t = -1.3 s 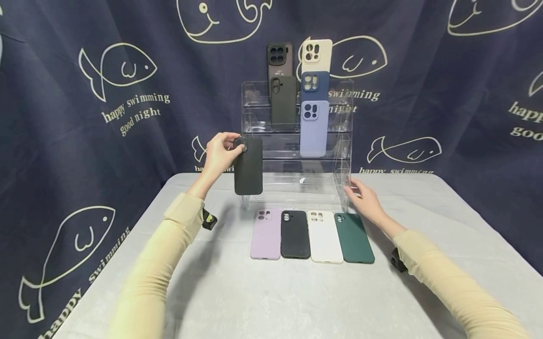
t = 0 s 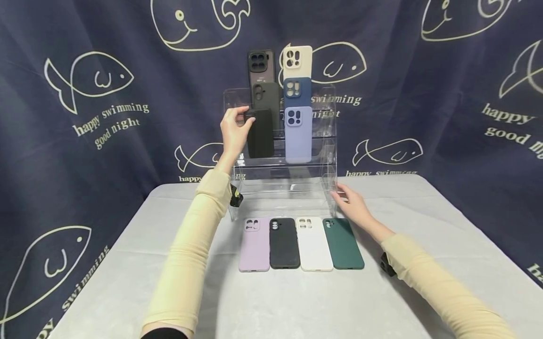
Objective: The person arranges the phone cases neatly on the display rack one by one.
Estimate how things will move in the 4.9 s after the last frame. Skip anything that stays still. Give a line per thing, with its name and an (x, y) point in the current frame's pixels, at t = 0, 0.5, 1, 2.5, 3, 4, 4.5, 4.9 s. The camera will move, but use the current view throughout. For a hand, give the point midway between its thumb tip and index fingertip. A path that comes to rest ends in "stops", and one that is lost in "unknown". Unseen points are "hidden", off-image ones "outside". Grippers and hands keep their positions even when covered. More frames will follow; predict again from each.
left hand: (256, 112) (258, 115) (255, 132) (244, 196) (248, 207) (252, 228) stops

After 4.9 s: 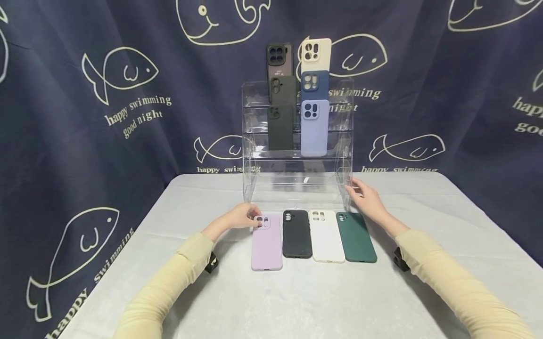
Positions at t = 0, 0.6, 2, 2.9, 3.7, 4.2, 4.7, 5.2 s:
lilac pink phone case: (267, 241) (266, 229) (292, 161) (309, 150) (313, 155) stops
left hand: (264, 222) (265, 204) (287, 136) (305, 129) (304, 142) (300, 165) (293, 183) (290, 204)

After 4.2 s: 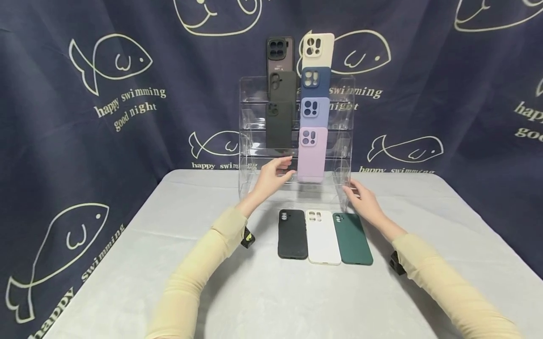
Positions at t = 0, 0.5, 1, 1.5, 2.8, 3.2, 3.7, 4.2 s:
black phone case: (293, 234) (293, 234) (293, 234) (293, 233) (291, 250) (288, 251) (287, 248) (280, 224)
left hand: (298, 165) (291, 183) (287, 204) (288, 215) (289, 229) (288, 230) (285, 224) (279, 199)

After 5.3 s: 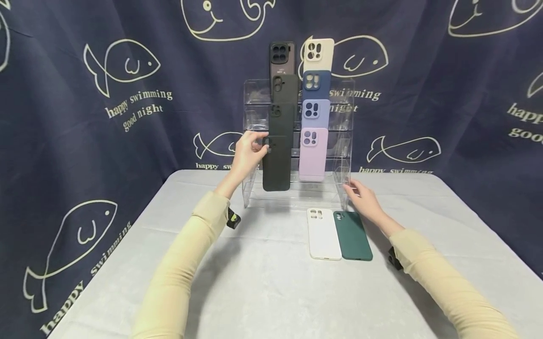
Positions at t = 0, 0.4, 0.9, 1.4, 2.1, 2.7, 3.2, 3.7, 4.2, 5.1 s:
black phone case: (277, 163) (280, 148) (281, 150) (283, 152) (275, 151) stops
dark green phone case: (352, 235) (352, 235) (352, 235) (352, 235) (352, 235) (352, 235) (354, 235) (356, 234) (354, 207) (306, 174)
left hand: (272, 140) (273, 126) (275, 131) (274, 136) (255, 153) (241, 177) (234, 189) (244, 188) (248, 188) (248, 189)

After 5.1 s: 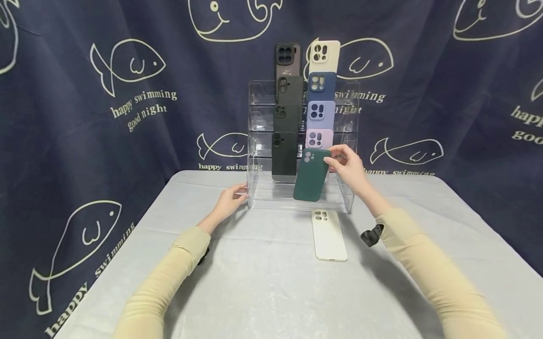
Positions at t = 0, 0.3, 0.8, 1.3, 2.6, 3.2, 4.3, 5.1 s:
dark green phone case: (311, 175) (301, 174) (288, 176) (284, 181) stops
white phone case: (329, 234) (329, 234) (329, 234) (329, 234) (329, 235) (331, 241) (335, 232) (330, 180)
right hand: (333, 155) (320, 156) (304, 159) (299, 163) (330, 214) (334, 219) (350, 206) (352, 156)

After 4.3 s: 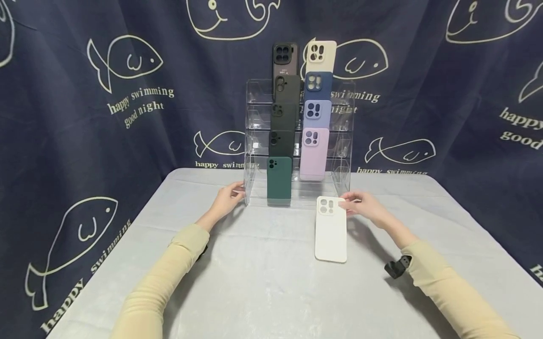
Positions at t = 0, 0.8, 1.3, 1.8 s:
white phone case: (331, 229) (326, 177) (316, 175) (313, 178)
right hand: (346, 204) (347, 155) (335, 154) (334, 157)

